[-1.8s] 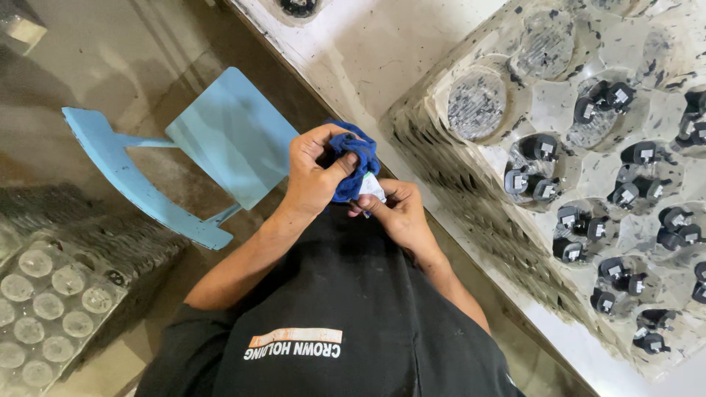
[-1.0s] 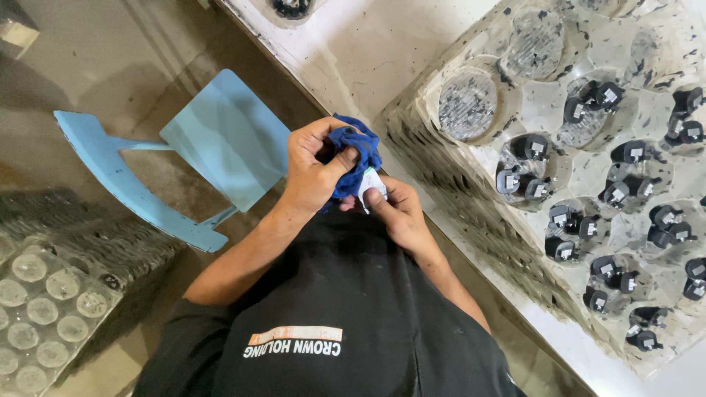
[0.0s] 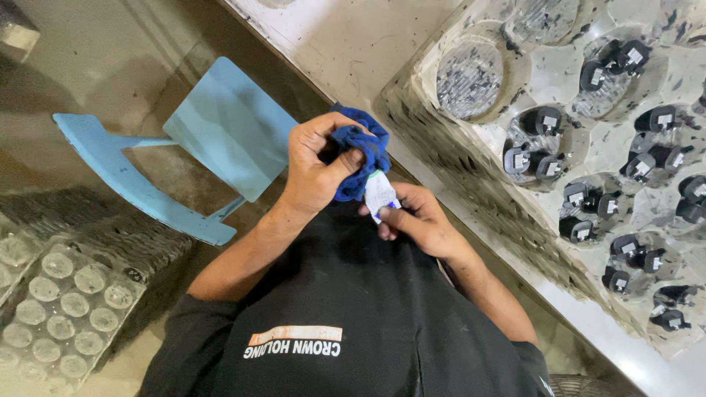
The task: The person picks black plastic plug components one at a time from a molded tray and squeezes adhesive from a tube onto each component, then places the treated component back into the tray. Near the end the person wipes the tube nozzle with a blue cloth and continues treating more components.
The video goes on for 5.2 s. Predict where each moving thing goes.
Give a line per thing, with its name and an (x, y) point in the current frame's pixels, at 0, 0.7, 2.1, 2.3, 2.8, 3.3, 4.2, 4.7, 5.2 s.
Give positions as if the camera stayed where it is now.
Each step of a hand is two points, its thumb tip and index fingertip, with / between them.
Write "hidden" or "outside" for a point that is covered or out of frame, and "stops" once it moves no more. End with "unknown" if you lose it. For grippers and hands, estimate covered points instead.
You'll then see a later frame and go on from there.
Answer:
blue cloth: (360, 152) (366, 154) (396, 167) (410, 157) (458, 168) (503, 233) (503, 266) (591, 348) (657, 316)
white and blue adhesive tube: (379, 195) (378, 200) (401, 206) (415, 198) (438, 198) (501, 245) (519, 288) (584, 358) (630, 366)
left hand: (367, 150)/(365, 140) (354, 142)/(359, 134) (384, 153)/(385, 148) (398, 156)/(394, 144) (444, 177)/(430, 161) (486, 223)/(477, 212) (494, 252)/(497, 246) (572, 330)/(579, 322) (611, 323)/(651, 325)
right hand: (386, 215)/(370, 209) (382, 234)/(384, 228) (384, 237)/(400, 221) (411, 223)/(429, 201) (445, 211)/(444, 185) (500, 259)/(521, 246) (527, 301)/(533, 291) (595, 370)/(593, 359) (642, 380)/(638, 367)

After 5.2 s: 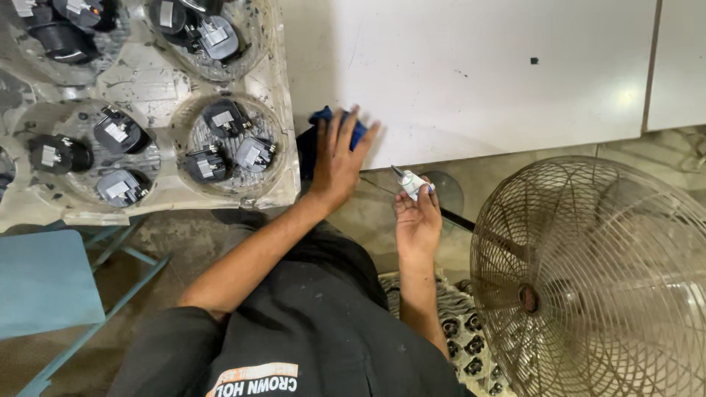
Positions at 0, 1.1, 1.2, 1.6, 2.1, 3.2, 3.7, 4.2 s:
blue cloth: (336, 130) (318, 110) (318, 110) (318, 110) (318, 110) (318, 110) (318, 110) hidden
white and blue adhesive tube: (411, 183) (410, 165) (409, 165) (401, 160) (403, 140) (400, 143) (365, 194) (198, 241)
black plastic plug component: (68, 44) (68, 44) (68, 44) (68, 44) (68, 44) (68, 44) (39, 93) (1, 156)
left hand: (354, 164)/(373, 132) (349, 210)/(363, 187) (337, 187)/(348, 170) (342, 151)/(342, 155) (353, 235)/(358, 218) (224, 227)/(247, 182) (39, 53)/outside outside
right hand: (427, 188)/(423, 176) (427, 172)/(421, 158) (426, 172)/(420, 158) (417, 165)/(410, 152) (422, 146)/(415, 133) (421, 149)/(413, 133) (384, 210)/(387, 181) (206, 260)/(233, 230)

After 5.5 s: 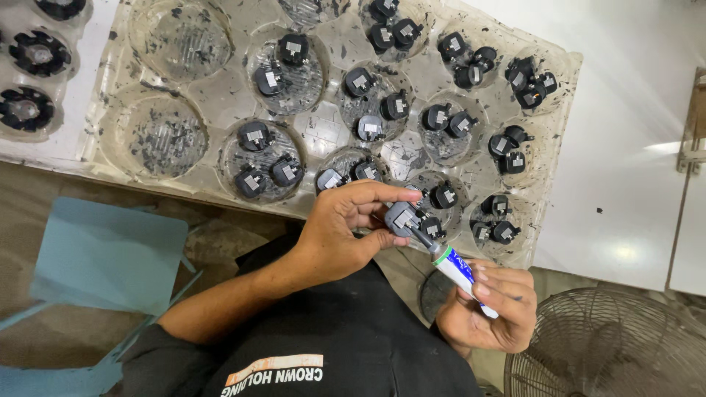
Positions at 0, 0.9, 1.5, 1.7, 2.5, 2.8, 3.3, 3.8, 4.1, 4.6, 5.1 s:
white and blue adhesive tube: (457, 270) (455, 263) (466, 261) (467, 261) (531, 278) (550, 283) (538, 281) (527, 262) (526, 258) (481, 268) (468, 265)
black plastic plug component: (402, 218) (398, 210) (415, 229) (414, 227) (415, 196) (453, 132) (451, 152) stops
black plastic plug component: (436, 117) (436, 117) (436, 117) (436, 117) (436, 117) hidden hidden hidden hidden (415, 211) (412, 213)
left hand: (396, 235)/(415, 198) (400, 228)/(411, 186) (411, 247)/(429, 210) (408, 244)/(426, 209) (417, 213)/(433, 173) (446, 148)/(472, 121) (435, 143)/(457, 142) (440, 110)/(453, 105) (442, 122)/(467, 104) (431, 232)/(432, 178) (413, 225)/(423, 187)
right hand: (464, 274)/(483, 283) (465, 266)/(483, 277) (474, 266)/(496, 279) (477, 266)/(496, 277) (536, 288)/(555, 293) (561, 302)/(571, 303) (551, 297)/(563, 299) (544, 279)/(556, 281) (533, 275)/(551, 277) (493, 280)/(518, 291) (476, 273)/(505, 292)

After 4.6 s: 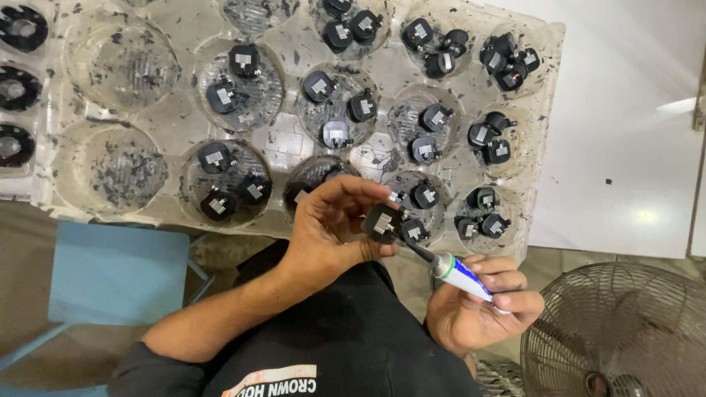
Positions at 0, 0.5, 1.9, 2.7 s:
white and blue adhesive tube: (459, 276) (443, 276) (441, 280) (447, 271)
black plastic plug component: (383, 223) (379, 224) (386, 232) (390, 238)
left hand: (395, 249)/(390, 191) (379, 240)/(384, 201) (390, 253)/(396, 209) (381, 254)/(397, 218)
right hand: (470, 289)/(499, 298) (450, 284)/(482, 303) (454, 287)/(485, 308) (463, 275)/(492, 299)

